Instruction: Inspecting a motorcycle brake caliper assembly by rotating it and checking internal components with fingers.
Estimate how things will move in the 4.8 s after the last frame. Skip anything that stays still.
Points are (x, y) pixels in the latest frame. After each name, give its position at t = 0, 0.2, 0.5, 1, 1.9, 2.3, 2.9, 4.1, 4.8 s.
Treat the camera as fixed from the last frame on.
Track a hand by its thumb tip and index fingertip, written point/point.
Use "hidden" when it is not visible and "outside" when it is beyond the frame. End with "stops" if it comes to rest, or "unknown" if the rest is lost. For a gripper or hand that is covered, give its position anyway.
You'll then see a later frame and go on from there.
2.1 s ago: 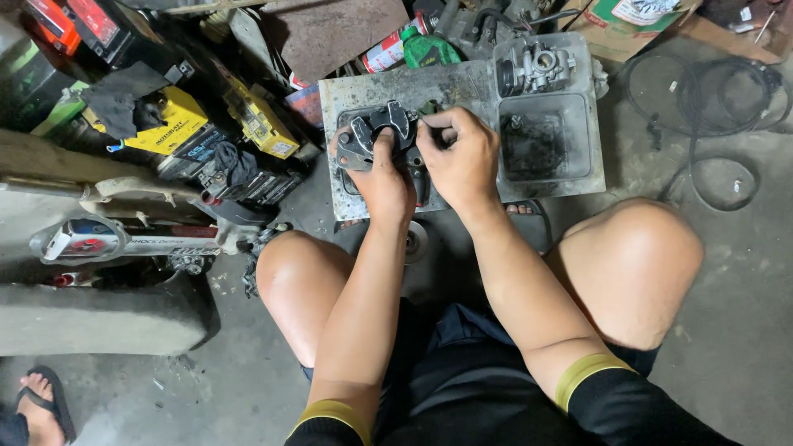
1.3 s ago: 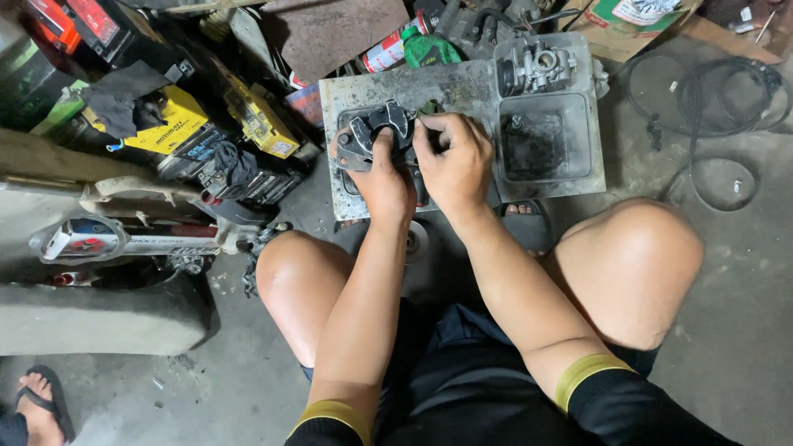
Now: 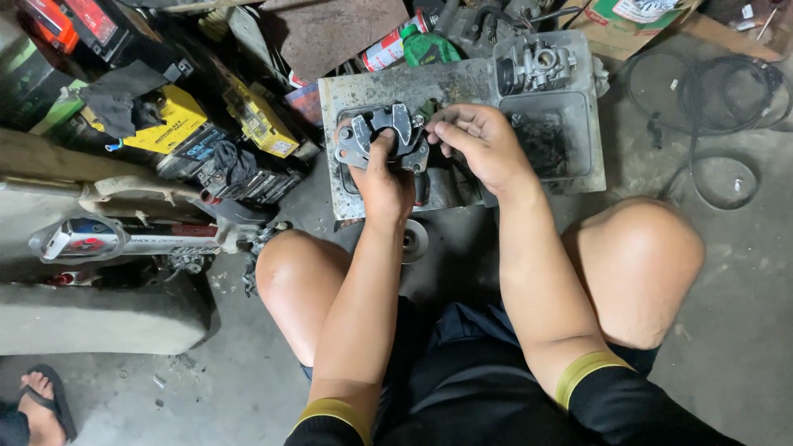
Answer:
black motorcycle brake caliper with bracket: (380, 136) (384, 137) (386, 136) (388, 137) (393, 136) (392, 137) (391, 137) (383, 132) (378, 118)
left hand: (387, 124)/(360, 111) (391, 127)/(363, 113) (392, 126)/(366, 111) (396, 126)/(374, 114) (405, 126)/(371, 111) (403, 130)/(373, 115) (399, 126)/(374, 115) (381, 122)/(381, 118) (386, 122)/(364, 115)
right hand: (436, 126)/(429, 125) (442, 120)/(437, 121) (422, 144)/(427, 110) (423, 142)/(427, 117) (442, 120)/(439, 115) (442, 118)/(440, 111) (430, 125)/(435, 109) (434, 133)/(431, 125) (416, 137)/(426, 127)

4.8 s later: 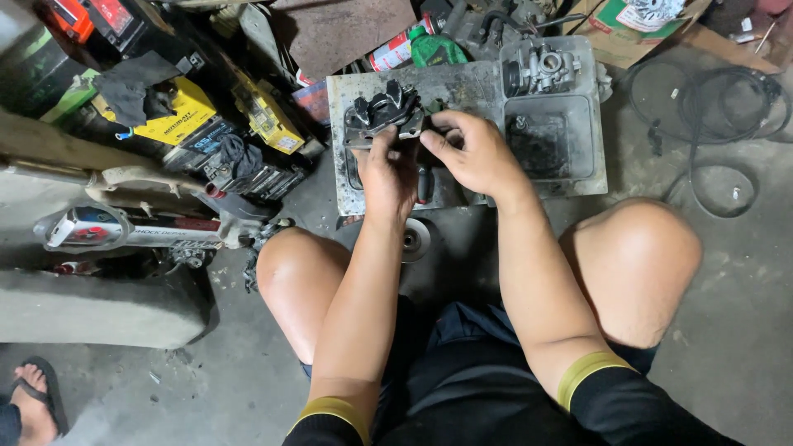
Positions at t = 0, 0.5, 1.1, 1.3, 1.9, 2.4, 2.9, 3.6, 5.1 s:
black motorcycle brake caliper with bracket: (384, 118) (400, 122) (417, 124) (419, 121) (401, 118) (397, 121) (394, 119) (393, 113) (405, 121)
left hand: (392, 121)/(370, 114) (437, 138)/(355, 97) (425, 127)/(394, 116) (423, 124)/(396, 108) (404, 119)/(375, 101) (410, 122)/(374, 102) (398, 118)/(369, 103) (381, 109)/(370, 102) (386, 124)/(388, 109)
right hand: (422, 136)/(431, 127) (466, 105)/(451, 90) (453, 110)/(437, 114) (458, 109)/(439, 115) (439, 102)/(433, 106) (417, 140)/(426, 155) (429, 133)/(430, 154) (417, 137)/(421, 132) (423, 151)/(431, 90)

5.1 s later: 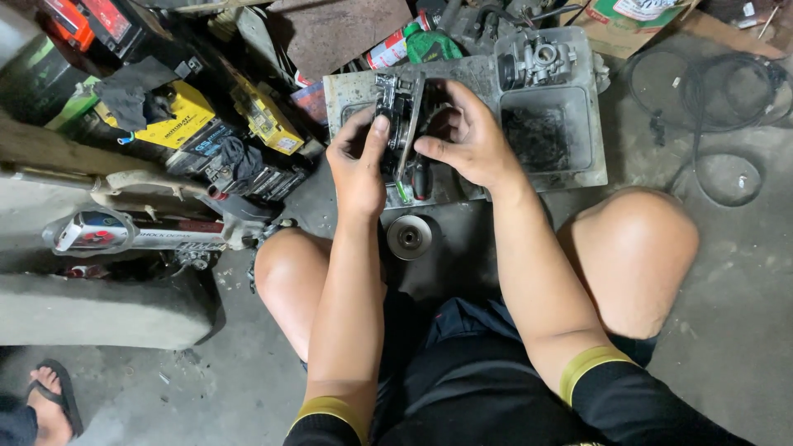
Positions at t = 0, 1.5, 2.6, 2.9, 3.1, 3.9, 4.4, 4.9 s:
black motorcycle brake caliper with bracket: (400, 121) (408, 121) (393, 119) (383, 116) (384, 115) (372, 110) (386, 113) (376, 109)
left hand: (382, 125)/(383, 110) (392, 125)/(387, 111) (351, 119)/(380, 115) (344, 119)/(372, 103) (363, 119)/(367, 110) (335, 116)/(363, 101) (352, 116)/(371, 115) (343, 111)/(361, 108)
right hand: (419, 151)/(426, 89) (427, 151)/(433, 80) (412, 139)/(436, 67) (412, 136)/(423, 82) (424, 116)/(426, 79) (432, 110)/(422, 89) (450, 94)/(430, 91) (454, 87)/(424, 88)

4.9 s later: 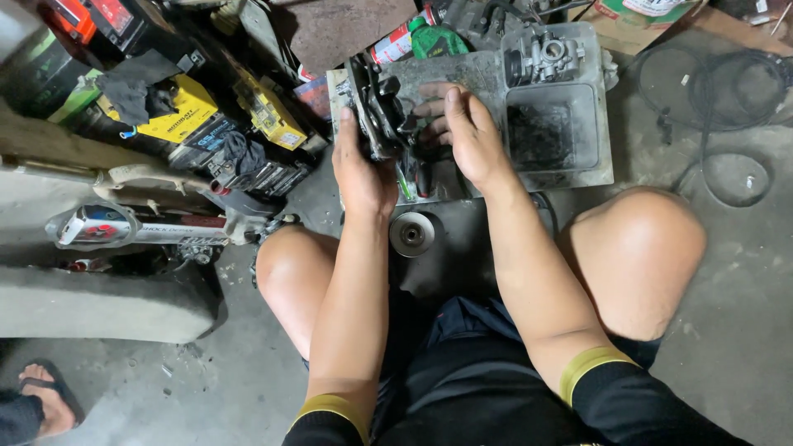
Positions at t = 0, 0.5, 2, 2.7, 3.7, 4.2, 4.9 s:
black motorcycle brake caliper with bracket: (375, 109) (391, 119) (386, 112) (381, 118) (376, 113) (388, 112) (384, 125)
left hand: (343, 111)/(361, 108) (386, 110)/(361, 103) (364, 117)/(384, 114) (347, 119)/(374, 103) (339, 122)/(367, 105) (366, 119)/(383, 114) (349, 124)/(373, 112)
right hand: (454, 88)/(424, 88) (453, 90)/(431, 89) (455, 89)/(431, 87) (452, 88)/(421, 94) (455, 89)/(423, 93) (451, 92)/(426, 93) (438, 100)/(416, 93)

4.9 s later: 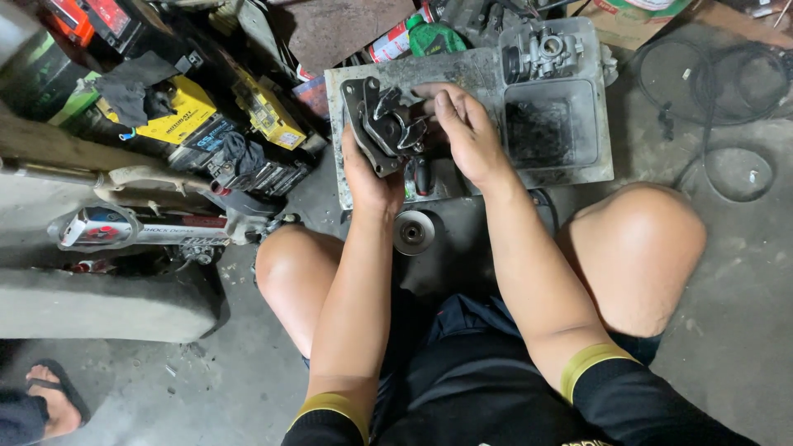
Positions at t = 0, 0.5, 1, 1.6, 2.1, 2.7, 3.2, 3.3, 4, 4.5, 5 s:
black motorcycle brake caliper with bracket: (384, 124) (377, 117) (376, 116) (369, 115) (369, 116) (370, 117) (370, 121) stops
left hand: (349, 123)/(373, 111) (326, 106)/(364, 96) (323, 108)/(363, 101) (320, 100)/(356, 101) (317, 102)/(357, 102) (318, 111)/(354, 105) (317, 118)/(357, 103) stops
right hand: (438, 99)/(417, 91) (396, 152)/(402, 97) (392, 146)/(400, 94) (403, 139)/(412, 123) (408, 134)/(412, 121) (411, 128)/(413, 121) (413, 130)/(413, 121) (413, 130)/(412, 122) (412, 133)/(410, 125) (413, 134)/(410, 128) (409, 140)/(407, 135)

